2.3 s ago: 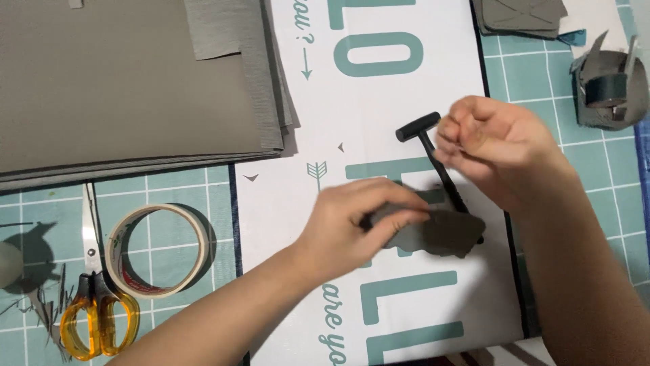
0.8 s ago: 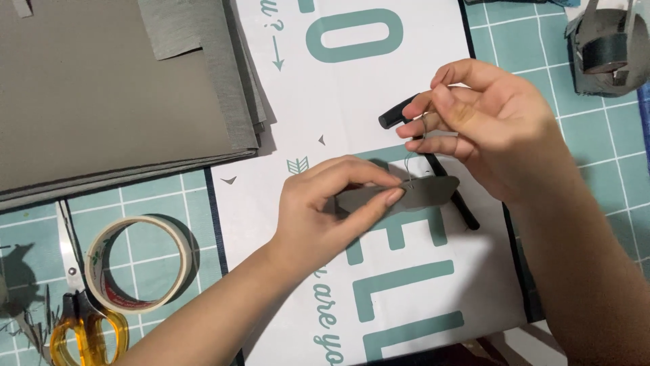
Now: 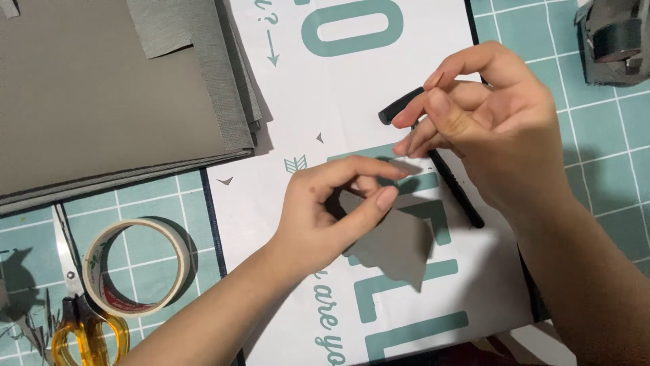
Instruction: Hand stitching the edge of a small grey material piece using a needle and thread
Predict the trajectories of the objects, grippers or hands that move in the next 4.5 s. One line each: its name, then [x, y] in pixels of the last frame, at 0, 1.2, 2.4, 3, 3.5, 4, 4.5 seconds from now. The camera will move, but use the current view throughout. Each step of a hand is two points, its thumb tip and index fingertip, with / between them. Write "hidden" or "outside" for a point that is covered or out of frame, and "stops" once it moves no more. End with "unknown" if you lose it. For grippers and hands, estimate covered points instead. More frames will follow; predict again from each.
small grey scalloped material piece: [391, 242] [384, 237] [394, 231] [389, 235] [386, 215] [386, 226] [388, 195]
left hand: [391, 192]/[400, 177] [383, 179]/[386, 192] [369, 172]/[372, 193] [356, 173]/[362, 199] [349, 164]/[351, 188] [360, 171]/[363, 191] [383, 197]/[372, 181]
right hand: [425, 97]/[436, 90] [391, 168]/[392, 166] [392, 160]/[391, 142] [370, 195]/[389, 187] [401, 154]/[408, 169] [412, 167]/[375, 155] [452, 136]/[451, 136]

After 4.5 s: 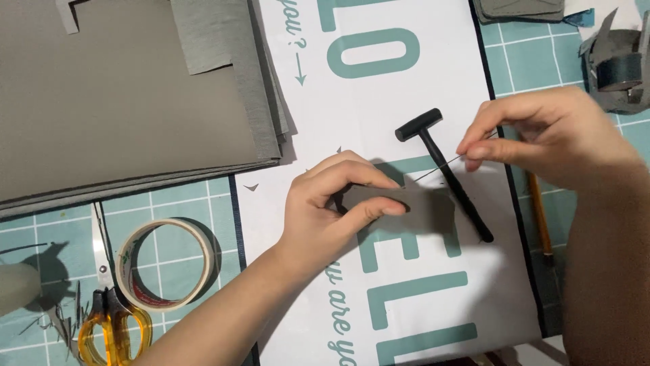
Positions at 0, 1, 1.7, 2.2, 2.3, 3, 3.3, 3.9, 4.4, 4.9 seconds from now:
small grey scalloped material piece: [406, 206] [426, 206] [409, 216] [416, 190] [417, 192] [423, 213] [400, 220] [399, 212] [399, 190] [413, 176]
sewing needle with thread: [481, 140] [479, 190] [462, 126] [477, 107] [473, 127] [455, 227] [441, 208] [419, 189] [410, 176] hidden
left hand: [402, 208]/[391, 193] [405, 218]/[413, 223] [406, 207]/[402, 189] [399, 203]/[399, 215] [389, 206]/[405, 215] [399, 219]/[411, 213] [392, 191]/[389, 188] [392, 183]/[387, 183] [392, 183]/[385, 179] [385, 207]/[402, 189]
right hand: [464, 155]/[463, 155] [490, 170]/[461, 171] [470, 132]/[474, 124] [477, 124]/[478, 116] [497, 157]/[497, 156] [491, 209]/[470, 205] [465, 217]/[456, 194] [438, 199]/[435, 184] [426, 179]/[433, 180] [430, 169]/[422, 178]

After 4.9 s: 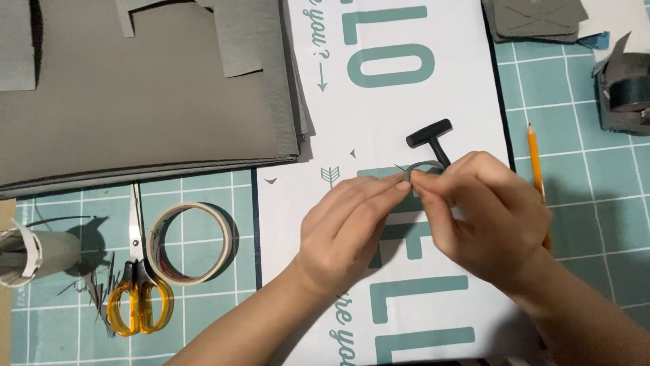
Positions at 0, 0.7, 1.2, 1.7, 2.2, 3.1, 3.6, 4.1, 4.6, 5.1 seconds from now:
small grey scalloped material piece: [411, 175] [377, 186] [399, 206] [397, 200] [396, 201] [407, 233] [393, 241] [393, 244] [389, 229] [388, 226]
sewing needle with thread: hidden hidden hidden [426, 234] [421, 235] [428, 238] [413, 215] hidden hidden hidden
left hand: [384, 201]/[401, 186] [365, 172]/[364, 164] [372, 207]/[382, 217] [363, 214]/[384, 230] [359, 218]/[387, 232] [376, 215]/[392, 231] [387, 216]/[390, 213] [390, 208]/[390, 211] [386, 196]/[381, 198] [391, 192]/[385, 201]
right hand: [430, 172]/[422, 180] [425, 166]/[432, 166] [469, 189]/[470, 190] [457, 191]/[445, 233] [460, 201]/[436, 230] [452, 198]/[438, 230] [419, 213]/[424, 209] [407, 206]/[418, 214] [412, 186]/[407, 163] [426, 172]/[416, 200]

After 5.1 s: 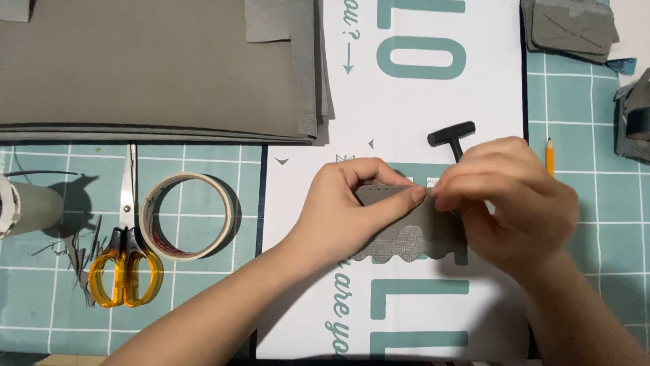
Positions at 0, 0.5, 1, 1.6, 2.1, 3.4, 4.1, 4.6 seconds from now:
small grey scalloped material piece: [408, 226] [409, 190] [414, 189] [414, 190] [440, 183] [417, 180] [420, 189] [435, 236]
sewing needle with thread: hidden hidden [455, 184] [435, 178] [437, 189] hidden hidden [530, 122]
left hand: [416, 191]/[409, 199] [405, 170]/[407, 166] [413, 177]/[417, 166] [415, 182]/[416, 169] [423, 206]/[425, 192] [418, 198]/[419, 206] [424, 207]/[428, 219] [436, 224]/[437, 214]
right hand: [460, 175]/[445, 202] [484, 200]/[492, 200] [474, 166]/[480, 176] [452, 182]/[461, 184] [440, 189]/[452, 193] [445, 192]/[443, 190] [442, 196]/[449, 195] [498, 144]/[514, 151]

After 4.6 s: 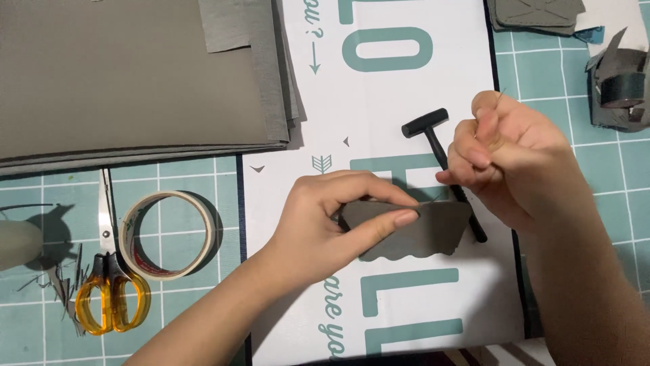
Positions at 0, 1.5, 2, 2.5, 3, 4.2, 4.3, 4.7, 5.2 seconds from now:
small grey scalloped material piece: [411, 230] [425, 215] [425, 228] [396, 215] [401, 200] [412, 215] [422, 223] [410, 219] [408, 218]
sewing needle with thread: [499, 104] [456, 209] [463, 244] [427, 196] [420, 189] [553, 132] [532, 166] [458, 283] [454, 277]
left hand: [410, 218]/[411, 207] [386, 222]/[412, 227] [402, 226]/[411, 217] [393, 188]/[398, 185] [395, 192]/[394, 185] [400, 217]/[402, 212] [393, 220]/[408, 226] [392, 255]/[408, 276] [390, 252]/[412, 271]
right hand: [470, 128]/[486, 135] [489, 209]/[481, 223] [478, 215]/[472, 233] [438, 197]/[449, 195] [432, 191]/[442, 192] [535, 151]/[522, 157] [535, 166]/[521, 182] [476, 272]/[472, 266] [486, 275]/[471, 281]

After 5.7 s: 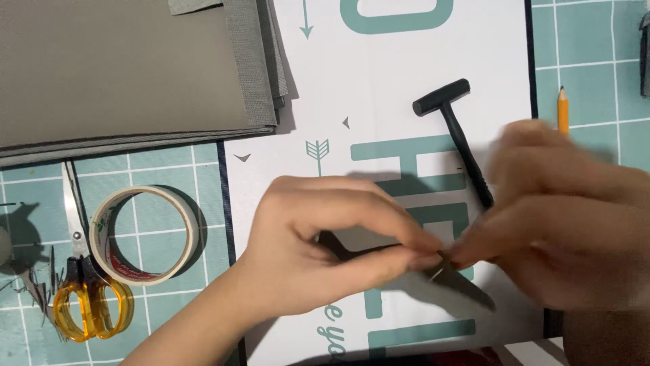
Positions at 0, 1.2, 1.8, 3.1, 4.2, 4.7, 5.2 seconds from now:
small grey scalloped material piece: [432, 280] [399, 229] [362, 179] [390, 209] [388, 209] [398, 185] [407, 174]
sewing needle with thread: [439, 271] [450, 215] hidden hidden [421, 177] [414, 173] hidden
left hand: [427, 259]/[429, 250] [414, 202]/[407, 186] [323, 215]/[325, 231] [403, 183]/[399, 168] [396, 181]/[388, 169] [396, 184]/[386, 177] [395, 185]/[392, 180]
right hand: [461, 215]/[454, 248] [452, 161]/[445, 201] [589, 286]/[580, 277] [420, 222]/[428, 220] [432, 185]/[443, 176] [429, 188]/[434, 180] [418, 185]/[430, 177]

